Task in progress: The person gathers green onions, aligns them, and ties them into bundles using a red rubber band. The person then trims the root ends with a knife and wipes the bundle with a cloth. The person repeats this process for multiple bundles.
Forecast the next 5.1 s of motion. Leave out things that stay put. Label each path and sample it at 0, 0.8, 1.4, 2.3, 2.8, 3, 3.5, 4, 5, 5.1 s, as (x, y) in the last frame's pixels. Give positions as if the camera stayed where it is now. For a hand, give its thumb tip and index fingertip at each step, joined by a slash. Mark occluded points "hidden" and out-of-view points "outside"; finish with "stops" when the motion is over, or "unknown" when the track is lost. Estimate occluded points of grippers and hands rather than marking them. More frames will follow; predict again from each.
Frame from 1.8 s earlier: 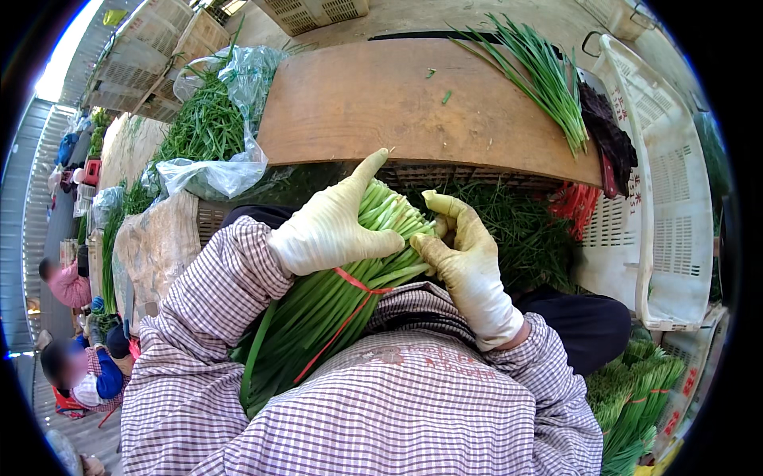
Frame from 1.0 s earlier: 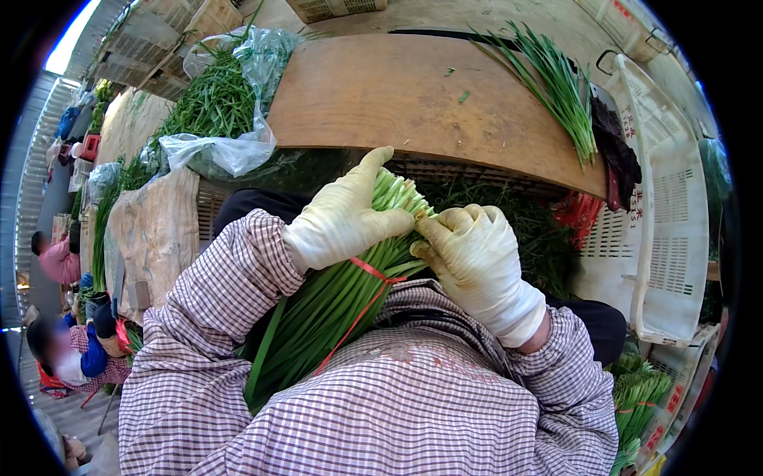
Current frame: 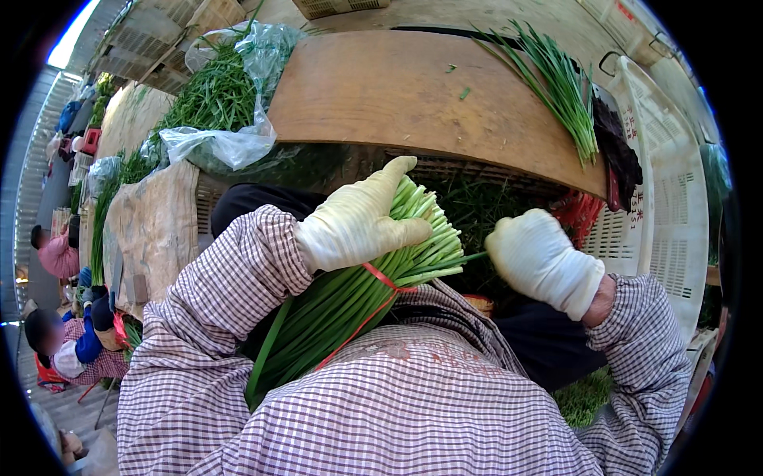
left hand: (420, 231)/(403, 165) (423, 228)/(401, 165) (417, 224)/(402, 163) (418, 221)/(398, 164) (416, 218)/(393, 162) (413, 219)/(399, 158) (420, 223)/(396, 163) (422, 228)/(403, 166) (408, 224)/(397, 157) (404, 223)/(394, 156)
right hand: (502, 252)/(507, 251) (445, 264)/(450, 258) (568, 219)/(567, 217) (418, 265)/(422, 257) (468, 250)/(483, 236) (395, 275)/(414, 232) (405, 272)/(418, 261) (432, 266)/(440, 264) (434, 234)/(446, 222) (447, 215)/(454, 216)

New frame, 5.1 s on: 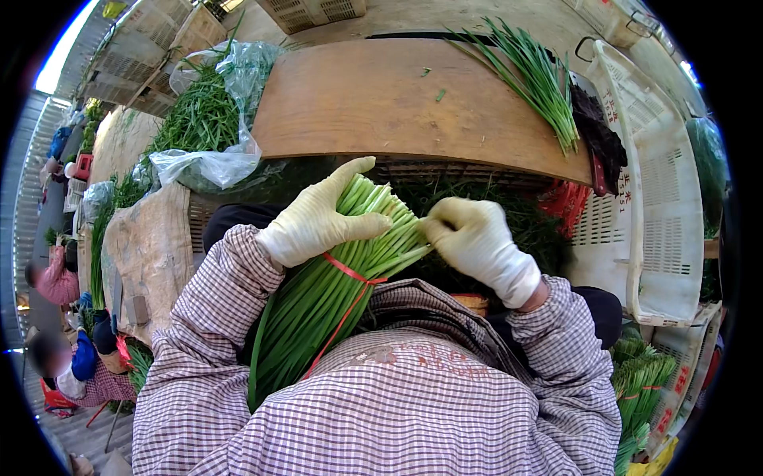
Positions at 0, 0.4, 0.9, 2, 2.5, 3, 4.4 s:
green onion bundle tied with red band: (333, 284) (338, 289) (328, 276) (355, 285) (350, 278) (346, 269) (360, 279)
left hand: (383, 228)/(370, 164) (361, 205)/(362, 160) (361, 228)/(365, 182) (350, 241)/(378, 246) (354, 232)/(361, 221) (347, 218)/(405, 241) (347, 218)/(375, 244)
right hand: (426, 216)/(434, 216) (410, 249)/(390, 242) (403, 192)/(379, 211) (590, 139)/(520, 113) (474, 203)/(416, 190) (465, 202)/(441, 176) (531, 170)/(542, 174)

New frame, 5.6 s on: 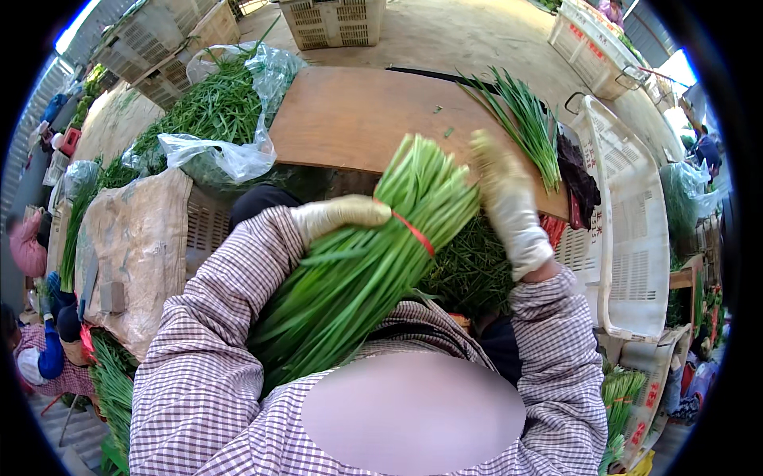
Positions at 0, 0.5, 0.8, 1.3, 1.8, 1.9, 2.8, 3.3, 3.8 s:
green onion bundle tied with red band: (367, 264) (392, 102) (419, 125) (399, 150) (408, 118) (422, 127) (419, 170) (450, 209) (437, 237)
left hand: (390, 209)/(409, 225) (357, 30)/(389, 41) (379, 54)/(418, 59) (324, 67)/(414, 61) (426, 61)/(419, 38) (464, 78)/(440, 32) (397, 109)/(434, 116) (461, 238)/(457, 140) (450, 248)/(453, 163)
right hand: (481, 152)/(478, 144) (489, 235)/(494, 227) (512, 189)/(543, 123) (521, 206)/(545, 127) (526, 160)/(530, 117) (536, 99)/(528, 72) (489, 210)/(483, 207) (528, 188)/(529, 125) (553, 196)/(561, 160)

